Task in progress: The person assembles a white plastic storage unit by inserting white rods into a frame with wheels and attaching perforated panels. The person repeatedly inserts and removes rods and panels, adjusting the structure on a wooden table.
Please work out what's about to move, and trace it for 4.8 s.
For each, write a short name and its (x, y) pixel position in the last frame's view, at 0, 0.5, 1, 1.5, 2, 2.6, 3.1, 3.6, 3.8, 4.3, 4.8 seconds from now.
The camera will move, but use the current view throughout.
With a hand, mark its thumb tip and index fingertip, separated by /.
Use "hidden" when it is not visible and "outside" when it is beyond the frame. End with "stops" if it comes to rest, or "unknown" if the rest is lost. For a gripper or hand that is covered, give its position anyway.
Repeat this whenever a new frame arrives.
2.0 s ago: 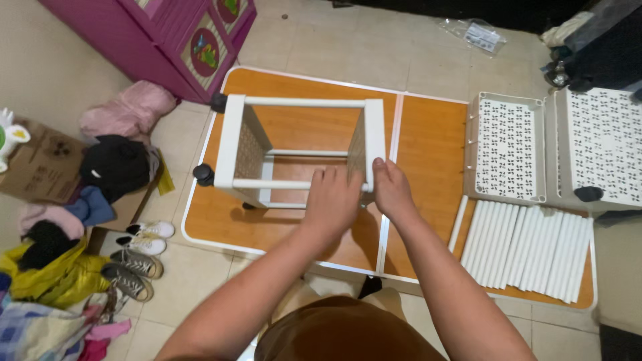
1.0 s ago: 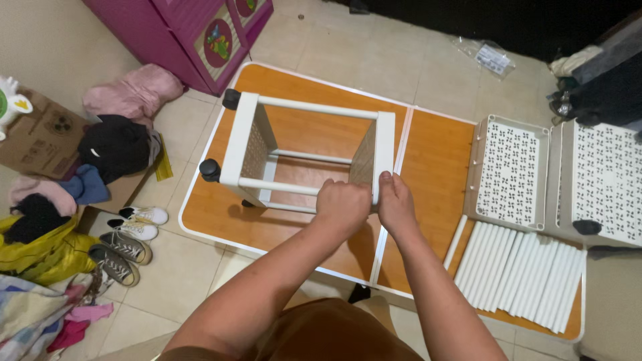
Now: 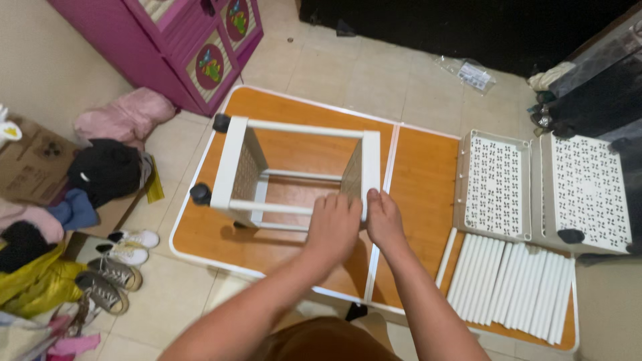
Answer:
left hand: (360, 222)/(355, 209) (354, 239)/(346, 233) (350, 217)/(349, 215) (346, 228)/(347, 221) (348, 224)/(345, 215) (344, 231)/(341, 227) (344, 224)/(335, 222) (342, 219)/(340, 216) (344, 221)/(335, 220) (347, 219)/(343, 215) (346, 229)/(347, 212)

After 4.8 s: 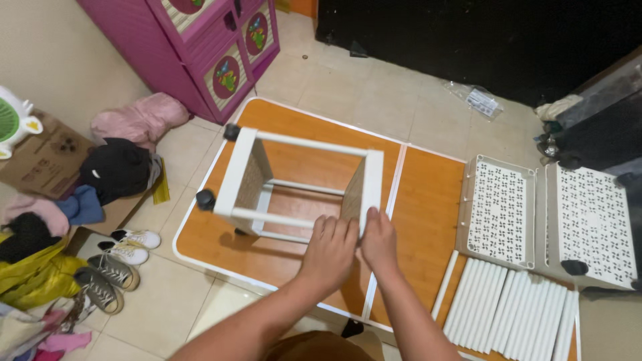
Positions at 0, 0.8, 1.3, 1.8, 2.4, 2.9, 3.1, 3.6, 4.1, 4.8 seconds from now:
white wheeled storage cart frame: (301, 187) (304, 180) (303, 181) (300, 181) (301, 184) (304, 197) (310, 194) (320, 184) (314, 190) (312, 191)
left hand: (352, 244)/(354, 227) (351, 238)/(352, 225) (350, 237)/(345, 233) (353, 239)/(354, 228) (350, 243)/(350, 221) (255, 171)/(249, 139) (252, 171)/(243, 141) (264, 217)/(242, 195) (343, 265)/(348, 255) (335, 272)/(335, 269)
right hand: (374, 209)/(364, 222) (376, 204)/(367, 218) (373, 203)/(364, 218) (375, 202)/(369, 220) (379, 206)/(369, 213) (375, 184)/(376, 189) (388, 194)/(385, 200) (370, 247)/(373, 252) (351, 272)/(351, 261) (352, 259)/(351, 261)

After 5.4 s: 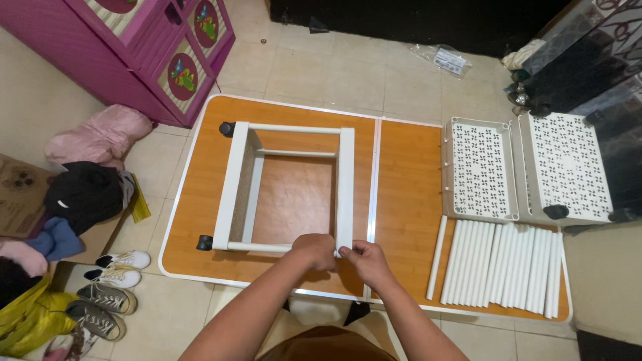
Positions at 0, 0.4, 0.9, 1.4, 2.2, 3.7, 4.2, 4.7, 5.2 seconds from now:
white wheeled storage cart frame: (287, 189) (286, 188) (288, 187) (287, 187) (290, 182) (288, 177) (288, 176) (294, 170) (293, 170)
left hand: (332, 273)/(324, 268) (331, 254)/(330, 255) (331, 254)/(331, 249) (331, 261)/(332, 242) (327, 251)/(325, 246) (327, 244)/(321, 239) (328, 244)/(326, 227) (328, 243)/(323, 242) (330, 240)/(323, 240)
right hand: (343, 248)/(339, 249) (342, 246)/(340, 250) (341, 246)/(341, 254) (342, 243)/(343, 250) (342, 243)/(343, 250) (345, 242)/(340, 236) stops

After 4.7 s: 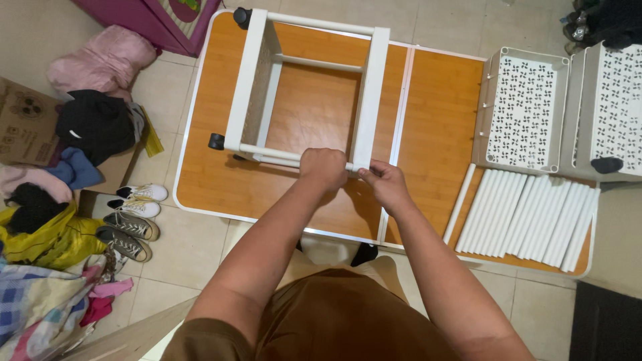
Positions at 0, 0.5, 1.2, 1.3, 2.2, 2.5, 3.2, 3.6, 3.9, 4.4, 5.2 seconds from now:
white wheeled storage cart frame: (307, 92) (306, 92) (307, 93) (306, 94) (305, 96) (307, 97) (313, 109) (313, 126) (318, 127) (324, 108) (318, 115)
left hand: (341, 174)/(336, 173) (343, 172)/(337, 172) (348, 180)/(341, 176) (351, 177)/(348, 168) (350, 180)/(342, 180) (357, 182)/(346, 177) (274, 154)/(273, 147) (273, 142)/(252, 116) (260, 113)/(245, 108) (258, 140)/(238, 121) (296, 174)/(278, 160)
right hand: (360, 170)/(356, 164) (359, 172)/(355, 164) (360, 172)/(355, 165) (360, 171)/(356, 164) (362, 174)/(356, 169) (362, 174)/(358, 168) (367, 169)/(370, 179) (379, 166)/(376, 168) (377, 144)/(379, 134) (388, 164)/(392, 155) (369, 183)/(373, 174)

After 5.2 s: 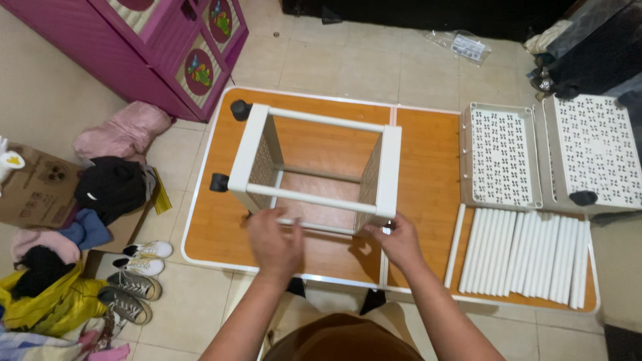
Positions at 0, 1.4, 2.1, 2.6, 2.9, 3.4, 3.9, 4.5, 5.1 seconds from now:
left hand: (298, 219)/(282, 206) (365, 206)/(356, 205) (362, 203)/(355, 204) (365, 211)/(366, 197) (366, 204)/(357, 201) (366, 208)/(366, 193) (368, 213)/(355, 212) stops
right hand: (367, 227)/(369, 218) (373, 212)/(371, 203) (378, 206)/(373, 198) (382, 205)/(378, 193) (380, 206)/(375, 196) (381, 206)/(379, 191) (379, 210)/(374, 198) (376, 211)/(372, 203) (376, 212)/(371, 204)

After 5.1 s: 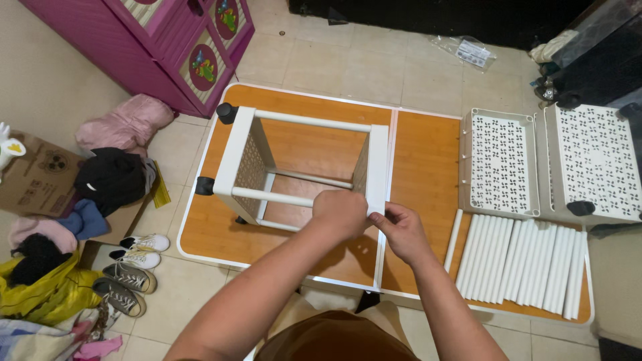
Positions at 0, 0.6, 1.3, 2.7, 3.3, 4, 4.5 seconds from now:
left hand: (367, 219)/(353, 216) (369, 215)/(356, 210) (365, 218)/(351, 215) (247, 161)/(223, 136) (253, 220)/(233, 209) (262, 234)/(239, 228) (341, 248)/(344, 240)
right hand: (372, 215)/(368, 207) (373, 212)/(368, 207) (372, 213)/(367, 207) (382, 192)/(381, 186) (366, 238)/(365, 237) (358, 244)/(360, 237) (357, 240)/(354, 239)

